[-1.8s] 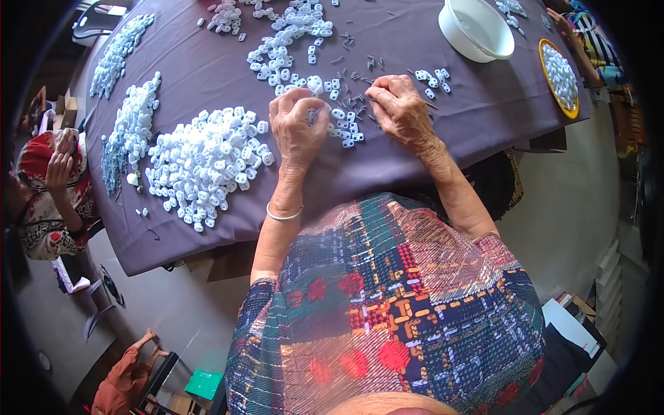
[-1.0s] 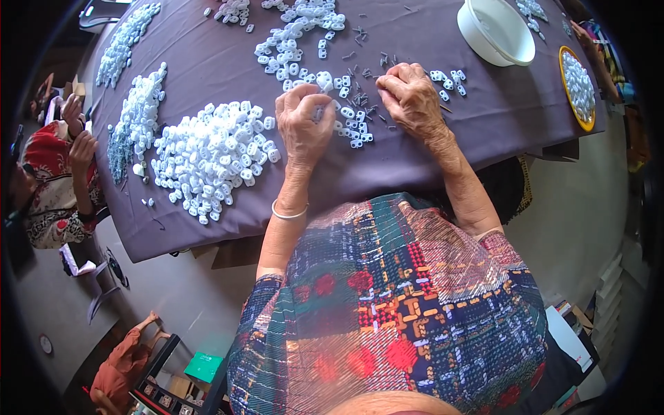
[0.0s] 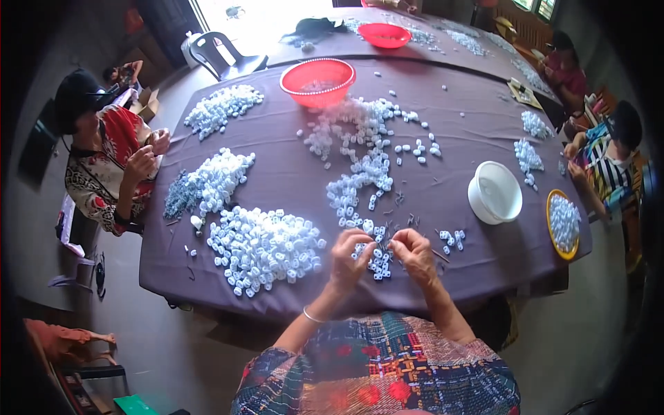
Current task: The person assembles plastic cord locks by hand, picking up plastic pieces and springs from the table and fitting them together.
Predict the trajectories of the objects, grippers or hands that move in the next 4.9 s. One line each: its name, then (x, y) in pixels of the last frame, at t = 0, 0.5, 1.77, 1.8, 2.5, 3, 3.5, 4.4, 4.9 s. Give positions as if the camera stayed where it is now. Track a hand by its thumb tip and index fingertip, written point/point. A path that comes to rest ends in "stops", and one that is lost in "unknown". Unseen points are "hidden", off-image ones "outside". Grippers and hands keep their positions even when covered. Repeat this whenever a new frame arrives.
left hand: (372, 243)/(367, 238) (373, 247)/(379, 250) (380, 255)/(381, 259) (380, 254)/(381, 258) (386, 257)/(383, 247) (382, 255)/(382, 256) (379, 254)/(383, 264) (385, 253)/(383, 249) (352, 267)/(351, 262)
right hand: (392, 241)/(391, 240) (382, 252)/(383, 249) (387, 254)/(388, 254) (387, 254)/(388, 254) (393, 248)/(388, 250) (389, 252)/(386, 253) (388, 252)/(385, 253) (402, 243)/(402, 241) (386, 250)/(383, 243)

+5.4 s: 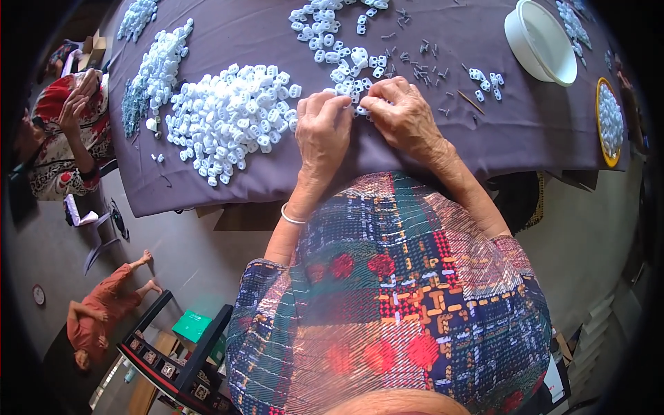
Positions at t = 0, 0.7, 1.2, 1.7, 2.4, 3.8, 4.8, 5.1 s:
small white cord lock plunger: hidden hidden hidden hidden (384, 110) (368, 131) (435, 105) (433, 107)
left hand: (347, 109)/(344, 103) (361, 115)/(359, 107) (336, 124)/(329, 120) (334, 125)/(327, 118) (335, 125)/(325, 116) (360, 140)/(364, 136) (365, 101)/(365, 98) (348, 115)/(345, 109)
right hand: (377, 110)/(369, 99) (407, 112)/(406, 106) (400, 107)/(394, 97) (383, 103)/(378, 95) (386, 108)/(381, 98) (372, 136)/(367, 129) (436, 106)/(432, 102) (433, 110)/(431, 104)

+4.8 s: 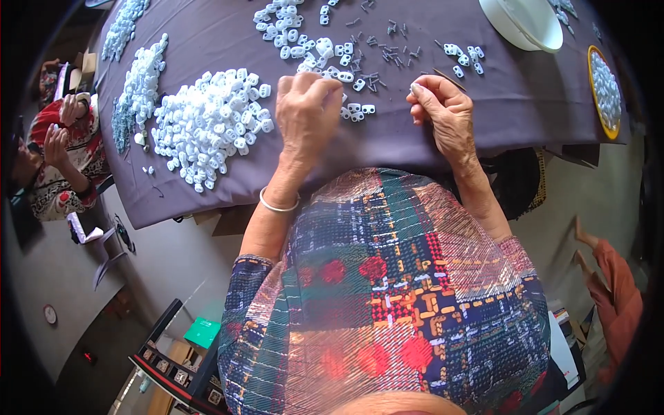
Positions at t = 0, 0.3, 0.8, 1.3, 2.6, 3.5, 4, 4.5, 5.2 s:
small white cord lock plunger: (414, 87) (412, 90) (397, 100) (362, 112) (352, 130) (347, 139) (347, 132) (345, 127) (349, 127)
left hand: (339, 91)/(338, 88) (323, 108)/(319, 102) (324, 107)/(322, 98) (338, 123)/(333, 116) (345, 139)/(339, 130) (339, 143)/(333, 134) (336, 135)/(343, 134) (338, 133)/(342, 129) (342, 132)/(347, 131)
right hand: (415, 88)/(411, 84) (412, 92)/(410, 86) (402, 103)/(399, 97) (368, 111)/(364, 111) (358, 132)/(358, 132) (351, 140)/(349, 144) (352, 132)/(350, 135) stops

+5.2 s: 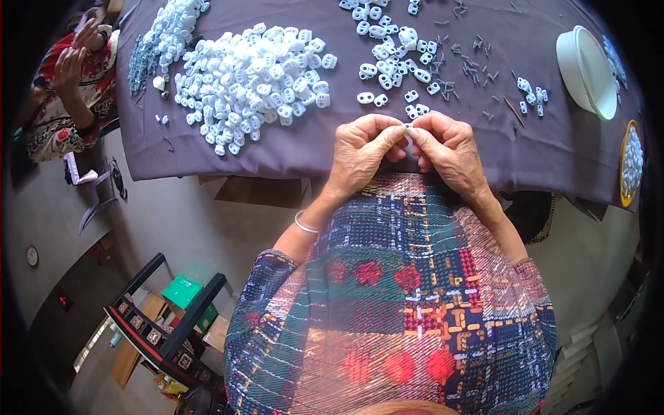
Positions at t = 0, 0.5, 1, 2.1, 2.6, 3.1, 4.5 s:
small white cord lock plunger: (408, 127) (431, 108) (430, 108) (432, 108) (422, 119) (411, 132) (401, 142)
white oval two-hole cord lock housing: (365, 98) (364, 99) hidden (381, 120) (382, 126) (391, 137) (394, 148)
left hand: (401, 130)/(403, 129) (367, 103)/(359, 94) (372, 133)/(370, 121) (368, 117)/(376, 113) (372, 125)/(382, 115) (379, 136)/(385, 128) (383, 145)/(389, 140)
right hand: (411, 130)/(408, 134) (433, 111)/(429, 112) stops

